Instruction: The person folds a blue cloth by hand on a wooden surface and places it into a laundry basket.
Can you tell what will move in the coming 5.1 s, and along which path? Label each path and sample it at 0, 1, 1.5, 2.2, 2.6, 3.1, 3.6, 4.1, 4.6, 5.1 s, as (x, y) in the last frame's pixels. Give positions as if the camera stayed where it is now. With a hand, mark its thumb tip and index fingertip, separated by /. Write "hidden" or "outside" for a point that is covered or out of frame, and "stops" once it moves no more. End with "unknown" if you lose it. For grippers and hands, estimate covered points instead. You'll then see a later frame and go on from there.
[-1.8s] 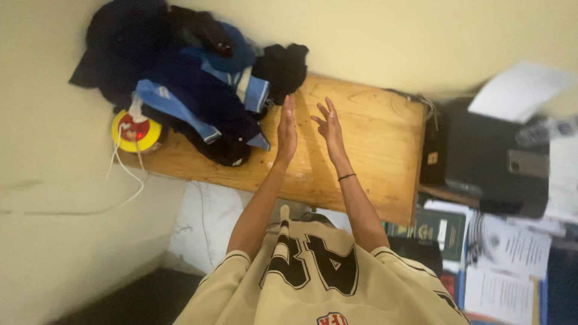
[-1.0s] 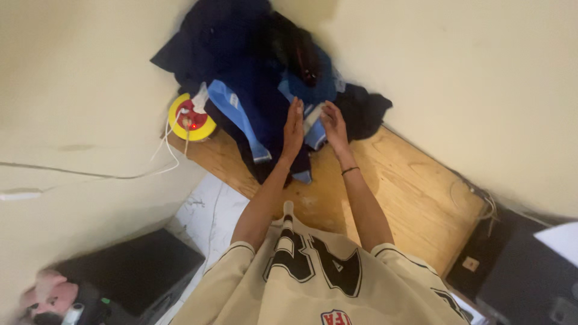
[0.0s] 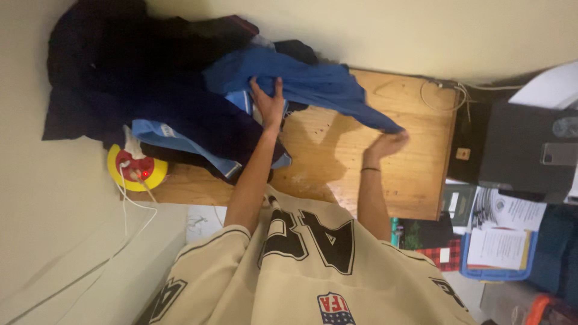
blue cloth: (303, 81) (331, 120) (328, 124) (319, 122) (312, 126) (317, 110) (324, 122) (328, 124) (314, 128) (305, 126)
left hand: (280, 80)/(255, 76) (281, 120)/(275, 115) (279, 86)/(271, 87) (304, 133)/(300, 134) (304, 138)/(298, 134) (278, 129)/(250, 116) (271, 136)/(274, 127) (295, 138)/(296, 124) (283, 126)/(278, 129) (295, 129)/(291, 115)
right hand: (405, 128)/(399, 125) (364, 134)/(365, 132) (342, 126)/(352, 118) (333, 150)/(342, 134) (342, 137)/(346, 131) (346, 150)/(360, 137) (353, 158)/(362, 146) (353, 154)/(363, 146) (359, 143)/(360, 139) (335, 126)/(340, 121)

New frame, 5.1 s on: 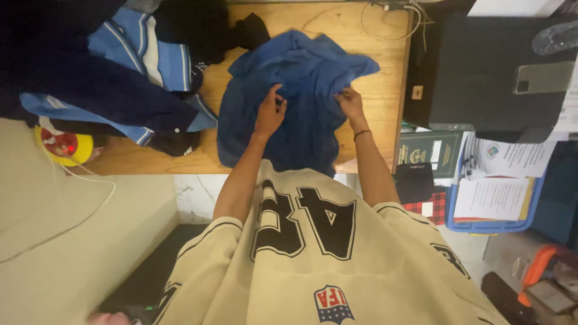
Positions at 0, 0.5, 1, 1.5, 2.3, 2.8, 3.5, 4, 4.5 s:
blue cloth: (294, 99) (292, 95) (308, 87) (334, 81) (329, 98) (342, 98) (351, 97) (347, 97) (351, 107)
left hand: (286, 102)/(279, 85) (291, 114)/(290, 92) (275, 90)/(253, 76) (295, 80)/(285, 58) (284, 85)/(286, 73) (287, 90)/(278, 78) (283, 75)/(273, 72) (287, 79)/(273, 73) (281, 74)/(271, 69)
right hand: (332, 91)/(337, 84) (331, 102)/(340, 87) (342, 101)/(360, 83) (386, 90)/(406, 77) (327, 132)/(344, 121) (369, 108)/(382, 101) (391, 81)/(393, 81) (410, 39)/(424, 24) (432, 24)/(436, 20)

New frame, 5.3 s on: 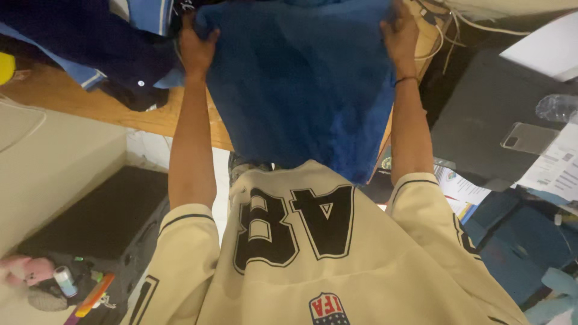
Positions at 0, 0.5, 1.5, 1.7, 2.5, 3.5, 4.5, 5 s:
blue cloth: (303, 81) (305, 74) (331, 70) (331, 70) (331, 70) (331, 70) (320, 67) (318, 62)
pile of dark and light-blue clothes: (95, 41) (95, 41) (48, 6) (58, 9) (2, 26) (25, 50) (119, 17) (119, 17)
left hand: (216, 31)/(195, 14) (207, 32)/(197, 22) (245, 74)/(242, 52) (245, 70)/(248, 47) (179, 23)/(171, 11) (112, 30)/outside (259, 84)/(253, 63) (215, 27)/(214, 19)
right hand: (383, 25)/(394, 3) (426, 17)/(426, 19) outside outside (71, 8)/outside outside (364, 101)/(378, 95) (369, 78)/(385, 71)

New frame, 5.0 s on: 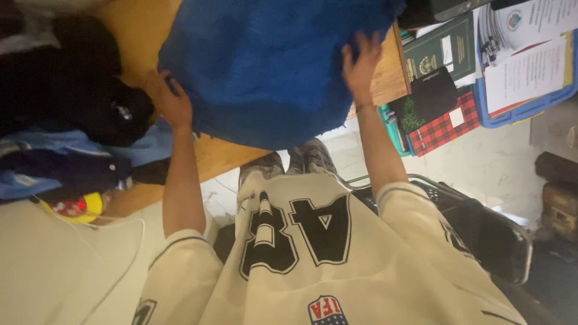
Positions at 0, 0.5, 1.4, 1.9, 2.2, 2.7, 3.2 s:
blue cloth: (271, 63) (294, 61) (293, 71) (286, 83) (288, 87) (275, 86) (292, 81)
left hand: (170, 79)/(165, 73) (243, 67)/(231, 62) (236, 81)/(210, 64) (224, 90)/(196, 78) (191, 80)/(190, 75) (191, 91)/(173, 83) (209, 75)/(194, 62)
right hand: (345, 47)/(360, 32) (316, 71)/(321, 62) (326, 101)/(339, 86) (358, 111)/(379, 103) (350, 118)/(354, 111) (354, 125)/(361, 122) (339, 83)/(339, 82)

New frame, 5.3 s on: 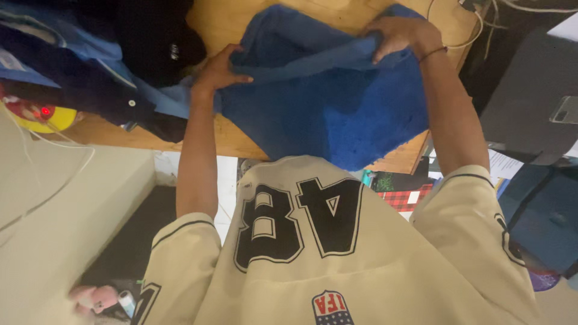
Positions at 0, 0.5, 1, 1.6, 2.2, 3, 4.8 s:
blue cloth: (325, 95) (323, 86) (314, 73) (322, 64) (332, 51) (336, 40) (332, 44)
left hand: (250, 81)/(238, 54) (237, 58)/(223, 44) (209, 32)/(204, 27) (232, 56)/(223, 63) outside outside outside
right hand: (375, 65)/(361, 35) (364, 31)/(362, 21) (379, 2)/outside (392, 56)/(408, 42) (340, 91)/(349, 76) (426, 21)/(444, 14) (401, 18)/(413, 9)

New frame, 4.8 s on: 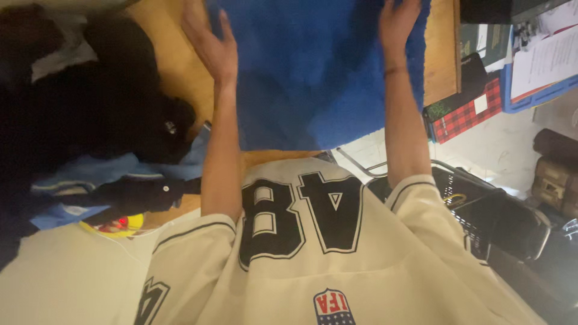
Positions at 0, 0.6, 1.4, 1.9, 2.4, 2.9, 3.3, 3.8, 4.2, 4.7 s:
blue cloth: (316, 68) (304, 76) (295, 86) (303, 27) (311, 37) (297, 47) (289, 48) (303, 43) (297, 23) (282, 30)
left hand: (223, 17)/(192, 6) (213, 83)/(205, 74) (221, 119)/(195, 91) (186, 14)/outside (231, 81)/(218, 62) (189, 80)/(186, 76) (178, 88)/(164, 87) (207, 16)/(199, 7) outside (236, 29)/(221, 7)
right hand: (383, 8)/outside (396, 87)/(403, 89) (387, 105)/(397, 76) (418, 9)/outside (377, 78)/(384, 65) (348, 55)/(353, 35) (344, 45)/(349, 23) outside outside (357, 34)/(366, 13)

